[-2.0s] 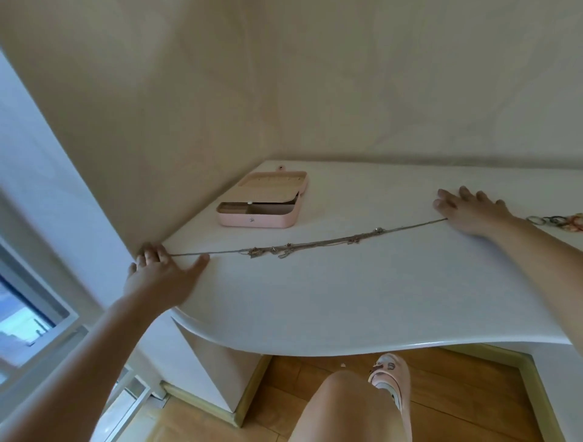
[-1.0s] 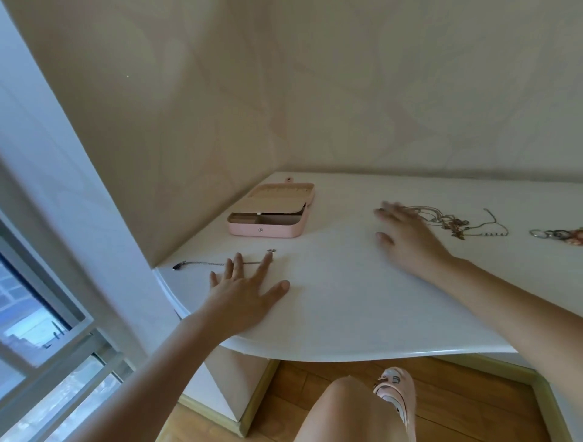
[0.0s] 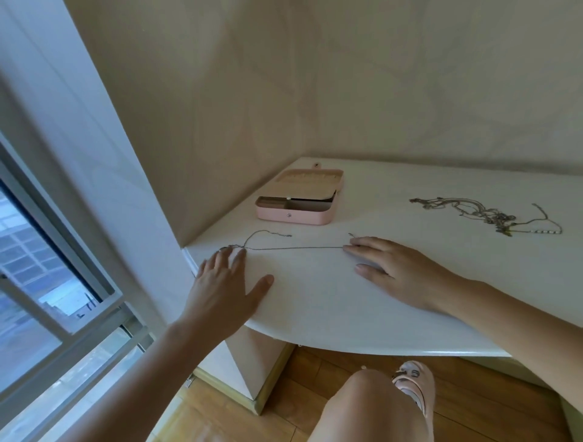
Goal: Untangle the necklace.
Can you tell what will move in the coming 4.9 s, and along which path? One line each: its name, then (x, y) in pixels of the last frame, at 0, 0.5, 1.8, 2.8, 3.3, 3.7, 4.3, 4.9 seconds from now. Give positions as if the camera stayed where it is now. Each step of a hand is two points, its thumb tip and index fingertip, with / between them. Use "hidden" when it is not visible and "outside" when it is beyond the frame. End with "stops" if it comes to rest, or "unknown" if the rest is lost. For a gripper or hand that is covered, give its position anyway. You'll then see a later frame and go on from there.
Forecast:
thin necklace with oval pendant: (269, 245) (285, 232) (266, 235) stops
tangled bunch of necklaces: (483, 216) (479, 211) (451, 226) (430, 232) (425, 247) (419, 256) (463, 249) (467, 257)
left hand: (274, 276)/(246, 243) (310, 243)/(281, 216) (387, 280)/(368, 264) (366, 302)/(351, 254) (314, 317)/(299, 289) (379, 294)/(365, 256) (386, 308)/(378, 257) (405, 295)/(396, 265)
right hand: (354, 264)/(340, 241) (448, 214)/(444, 193) (480, 215)/(473, 201) (451, 230)/(441, 213) (487, 209)/(483, 212) (407, 261)/(388, 240) (479, 254)/(478, 244) (445, 262)/(436, 253)

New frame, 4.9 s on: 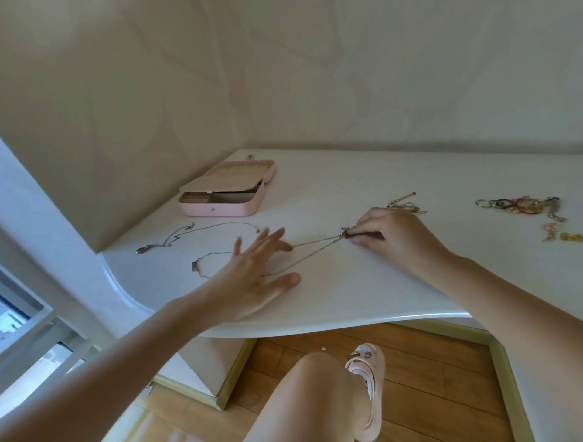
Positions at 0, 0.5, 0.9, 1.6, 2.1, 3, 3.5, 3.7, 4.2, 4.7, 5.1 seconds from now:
tangled bunch of necklaces: (344, 234) (340, 232) (320, 228) (331, 219) (348, 242) (345, 219) (342, 228) (339, 241) (349, 238) (344, 225) (348, 221)
left hand: (302, 276)/(303, 248) (343, 273)/(322, 224) (327, 254)/(288, 217) (322, 254)/(300, 220) (323, 254)/(295, 220) (327, 260)/(303, 221) (330, 271)/(330, 234) (327, 281)/(336, 244) (326, 283)/(335, 245) (327, 261)/(323, 238) (336, 210)/(335, 216)
right hand: (353, 241)/(346, 234) (366, 271)/(352, 261) (390, 234)/(395, 244) (346, 235)/(328, 220) (405, 241)/(398, 244) (380, 210)/(375, 193) (344, 218)/(338, 216) (340, 240)/(339, 240) (343, 232)/(342, 234) (334, 207)/(337, 211) (333, 197)/(334, 201)

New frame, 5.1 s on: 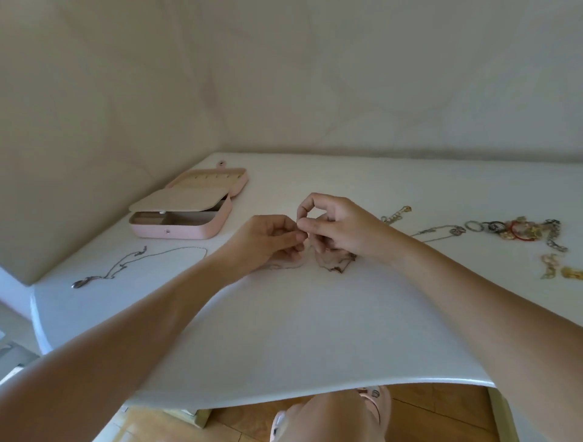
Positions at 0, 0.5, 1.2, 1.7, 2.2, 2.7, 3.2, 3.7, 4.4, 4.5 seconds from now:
tangled bunch of necklaces: (317, 251) (312, 233) (297, 217) (308, 215) (312, 227) (316, 225) (297, 227) (306, 237) (305, 232) (303, 232)
left hand: (304, 237)/(303, 244) (295, 220)/(299, 227) (277, 217)/(268, 215) (273, 237)/(297, 222) (272, 244)/(303, 215) (297, 252)/(292, 216) (292, 247)/(270, 209) (291, 248)/(294, 214) (297, 251)/(293, 217) (296, 252)/(292, 216)
right hand: (299, 224)/(301, 228) (305, 214)/(309, 217) (306, 228)/(293, 216) (301, 247)/(296, 250) (325, 248)/(326, 218) (342, 248)/(348, 236) (398, 298)/(392, 294) (471, 318)/(453, 301) (363, 246)/(361, 221) (376, 244)/(374, 221)

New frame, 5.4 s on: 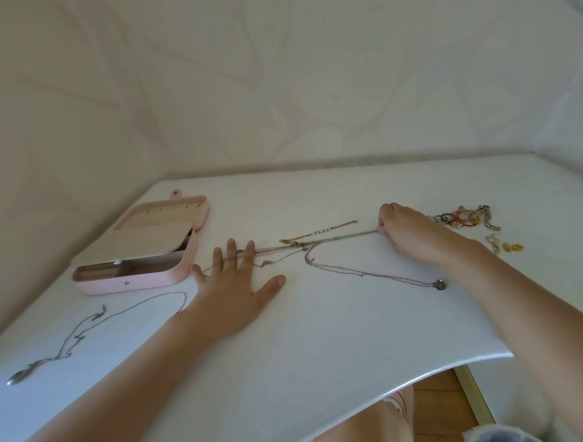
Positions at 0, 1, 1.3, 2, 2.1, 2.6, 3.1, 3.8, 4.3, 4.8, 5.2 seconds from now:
tangled bunch of necklaces: (305, 247) (295, 243) (295, 242) (289, 251) (289, 250) (286, 250) (290, 245) (287, 252) stops
left hand: (280, 277)/(250, 238) (295, 283)/(306, 258) (291, 274)/(301, 278) (282, 221)/(280, 226) (280, 221)/(279, 226) (270, 214)/(274, 221) (274, 209)/(275, 218) (276, 224)/(274, 232) (281, 233)/(279, 242) (275, 221)/(272, 233) (270, 221)/(273, 226)
right hand: (378, 225)/(385, 224) (295, 233)/(298, 231) (290, 218)/(287, 214) (283, 220)/(278, 215) (286, 221)/(277, 214) (281, 218)/(276, 214) (279, 212)/(277, 207) (278, 218)/(277, 224) (280, 226)/(277, 231) (278, 225)/(277, 226) (280, 224)/(275, 223)

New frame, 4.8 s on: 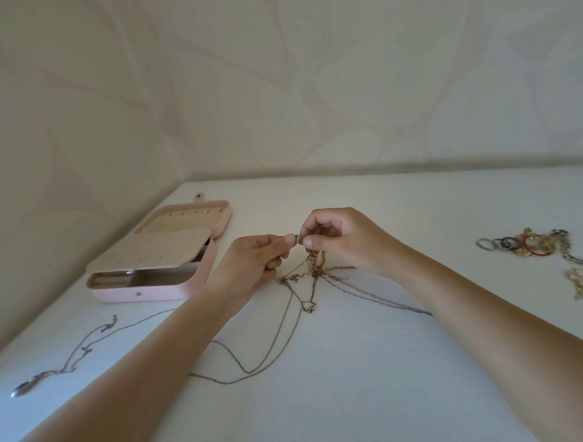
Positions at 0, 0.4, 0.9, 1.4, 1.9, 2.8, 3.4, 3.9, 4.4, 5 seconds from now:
tangled bunch of necklaces: (312, 274) (310, 274) (310, 275) (308, 262) (323, 295) (352, 269) (339, 285) (340, 300) (349, 321) (342, 318)
left hand: (299, 238)/(295, 250) (293, 237)/(296, 243) (277, 232)/(286, 236) (306, 291)/(316, 258) (279, 408)/(289, 302) (322, 318)/(316, 266) (271, 354)/(244, 342) (305, 318)/(287, 321) (331, 357)/(320, 297) outside/(340, 358)
right hand: (302, 241)/(300, 243) (305, 240)/(299, 239) (310, 226)/(306, 231) (327, 256)/(305, 242) (387, 275)/(375, 243) (401, 298)/(384, 262) (469, 275)/(464, 247) (363, 324)/(351, 278) (390, 343)/(365, 318) (343, 277)/(351, 296)

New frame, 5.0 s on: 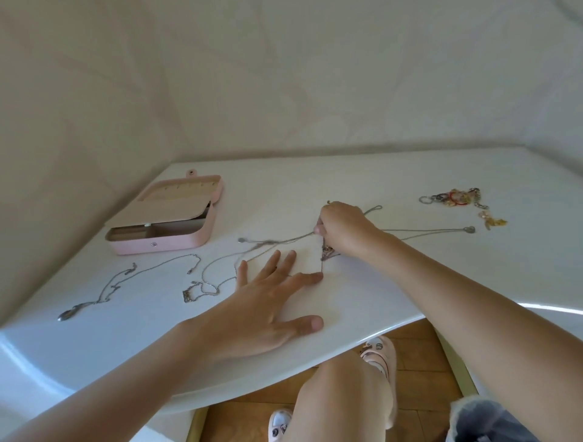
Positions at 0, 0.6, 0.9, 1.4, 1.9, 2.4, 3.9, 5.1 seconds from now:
tangled bunch of necklaces: (323, 248) (321, 258) (311, 260) (300, 244) (311, 234) (318, 237) (323, 226) (312, 225)
left hand: (320, 321)/(323, 270) (311, 310)/(305, 287) (307, 342)/(293, 325) unknown
right hand: (322, 226)/(329, 238) (329, 215)/(326, 203) (333, 200)/(331, 193) (364, 178)/(367, 178) (312, 215)/(303, 212) (320, 207)/(320, 189) (320, 204)/(302, 209) (338, 182)/(338, 185)

